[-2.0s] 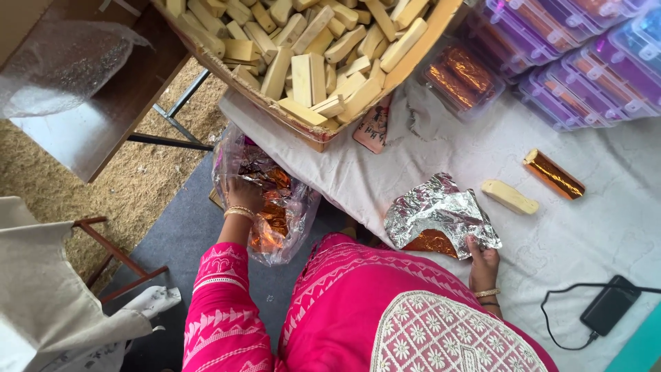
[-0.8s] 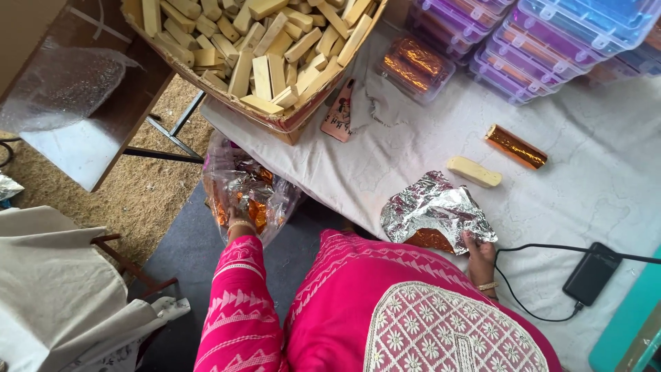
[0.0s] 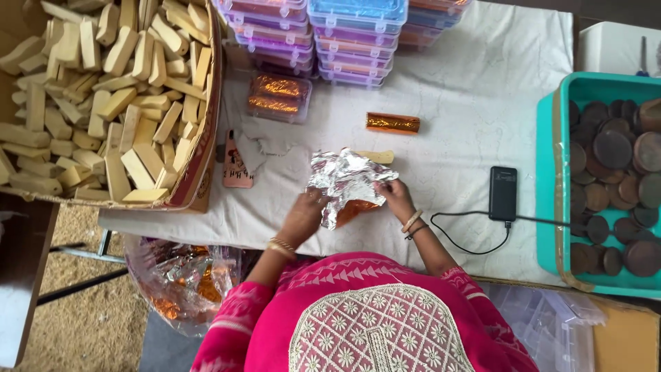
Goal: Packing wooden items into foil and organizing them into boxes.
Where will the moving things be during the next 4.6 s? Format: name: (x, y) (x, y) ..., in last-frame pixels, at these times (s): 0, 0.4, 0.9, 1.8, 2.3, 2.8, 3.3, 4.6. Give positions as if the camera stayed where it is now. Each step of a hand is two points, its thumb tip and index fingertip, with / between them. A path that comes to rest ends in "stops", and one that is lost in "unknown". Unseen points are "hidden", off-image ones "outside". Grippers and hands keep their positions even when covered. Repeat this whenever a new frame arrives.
orange and silver foil sheet: (349, 184) (343, 199) (337, 197) (360, 175) (360, 176) (360, 175) (364, 175) (361, 185)
pale wooden block: (376, 156) (376, 156) (365, 160) (374, 170) (364, 167) (361, 167) (367, 165) (370, 167)
left hand: (316, 209)/(330, 198) (340, 232)/(360, 224) (337, 240)/(357, 224) (362, 222)/(379, 202) (360, 222)/(376, 206) (359, 222)/(373, 206) (349, 179)/(351, 174) (360, 183)/(368, 139)
right hand: (376, 185)/(375, 179) (398, 177)/(398, 166) (387, 173)/(374, 155) (380, 183)/(387, 168) (377, 180)/(379, 165) (375, 180)/(375, 163) (378, 184)/(385, 154) (386, 169)/(388, 167)

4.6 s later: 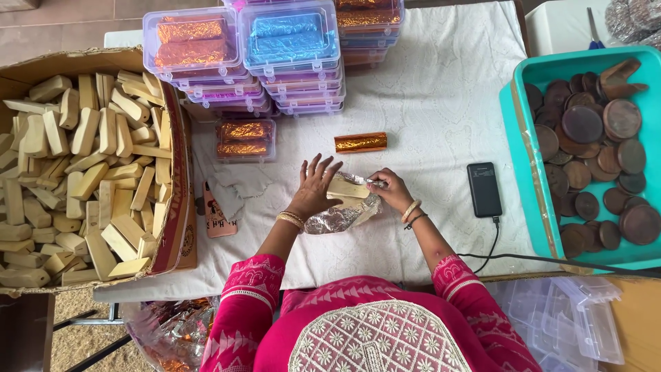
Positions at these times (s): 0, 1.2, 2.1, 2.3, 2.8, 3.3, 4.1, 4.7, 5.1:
left hand: (342, 206)/(342, 163) (329, 191)/(337, 185) (328, 193)/(337, 187) (330, 194)/(336, 188) (337, 198)/(340, 189) (332, 197)/(339, 191) (330, 199)/(340, 193) (331, 200)/(338, 192) (338, 190)/(335, 185)
right hand: (366, 186)/(368, 184) (364, 195)/(364, 194) (364, 199)/(360, 179) (363, 198)/(360, 179) (365, 194)/(370, 182) (365, 193)/(369, 185) (382, 177)/(382, 176) (356, 195)/(353, 179) (356, 195)/(353, 177)

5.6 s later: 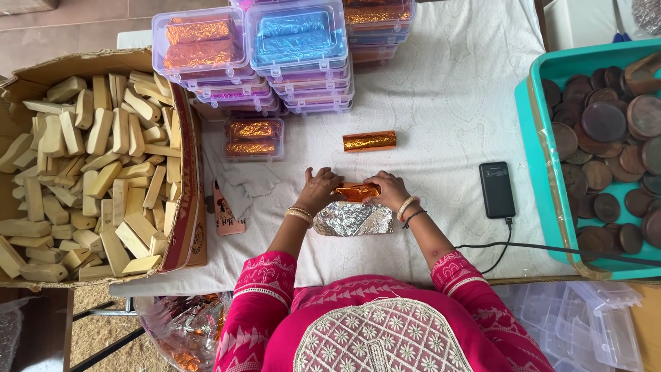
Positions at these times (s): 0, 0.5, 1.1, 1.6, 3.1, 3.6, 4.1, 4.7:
left hand: (344, 199)/(344, 179) (341, 210)/(341, 185) (346, 213)/(342, 189) stops
right hand: (363, 205)/(365, 182) (365, 213)/(364, 187) (372, 213)/(363, 186) (375, 195)/(382, 190) (367, 211)/(359, 197) (383, 210)/(371, 199) (361, 227)/(357, 209) (362, 208)/(361, 203)

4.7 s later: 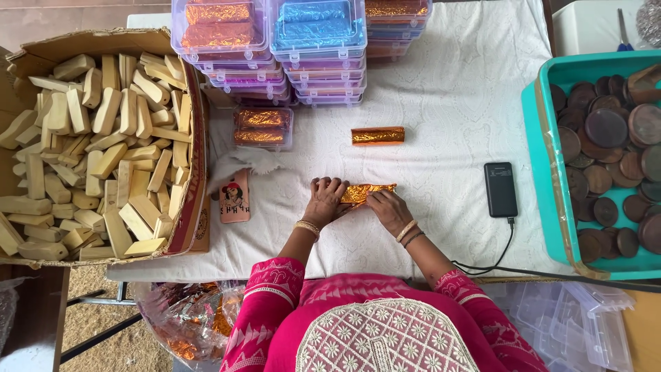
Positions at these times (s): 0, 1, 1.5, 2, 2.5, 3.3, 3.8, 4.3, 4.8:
left hand: (352, 207)/(346, 183) (345, 220)/(344, 197) (340, 199)/(337, 194) (339, 198)/(334, 195) (358, 205)/(356, 186) (356, 198)/(358, 187) stops
right hand: (368, 203)/(368, 197) (368, 195)/(371, 196) (365, 196)/(371, 195) (366, 196)/(365, 187) (368, 195)/(366, 187) (365, 193)/(363, 187) (381, 199)/(376, 187) (383, 191)/(380, 185) (382, 188)/(378, 183)

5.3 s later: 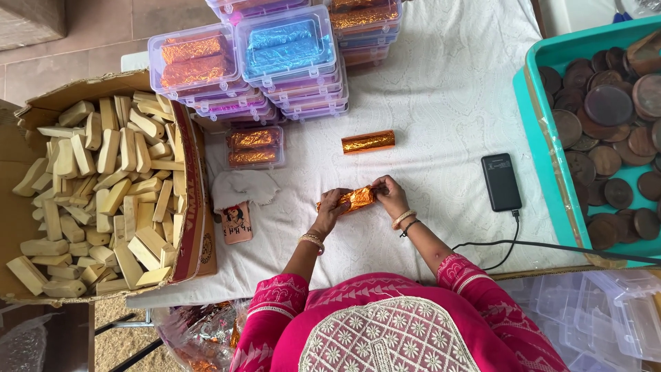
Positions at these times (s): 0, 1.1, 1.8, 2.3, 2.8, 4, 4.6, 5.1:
orange and silver foil sheet: (354, 198) (351, 199) (347, 200) (342, 205) (346, 202) (351, 198) stops
left hand: (349, 203)/(351, 194) (350, 203)/(351, 192) (351, 208)/(340, 189) (326, 219)/(326, 201) (324, 204)/(326, 198) (332, 189)/(332, 190) (341, 193)/(334, 191) (339, 193)/(334, 191)
right hand: (376, 194)/(374, 185) (362, 193)/(365, 187) (353, 214)/(348, 191) (349, 215)/(348, 193) (349, 214)/(349, 191) (351, 211)/(355, 187) (350, 211)/(355, 186) (369, 194)/(372, 181)

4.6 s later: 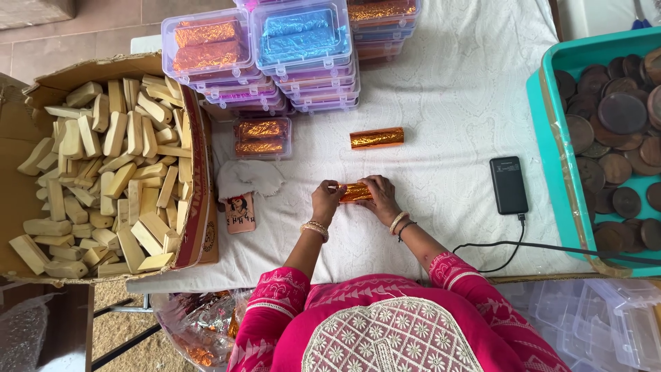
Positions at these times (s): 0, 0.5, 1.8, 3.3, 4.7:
orange and silver foil sheet: (354, 192) (357, 191) (379, 163) stops
left hand: (345, 187)/(337, 184) (343, 187)/(338, 185) (346, 158)/(338, 160) (351, 264)/(352, 242) (351, 264)/(352, 242)
right hand: (353, 205)/(359, 180) (373, 189)/(376, 176) (401, 160)/(413, 153) (546, 323)/(573, 333) (510, 345)/(510, 335)

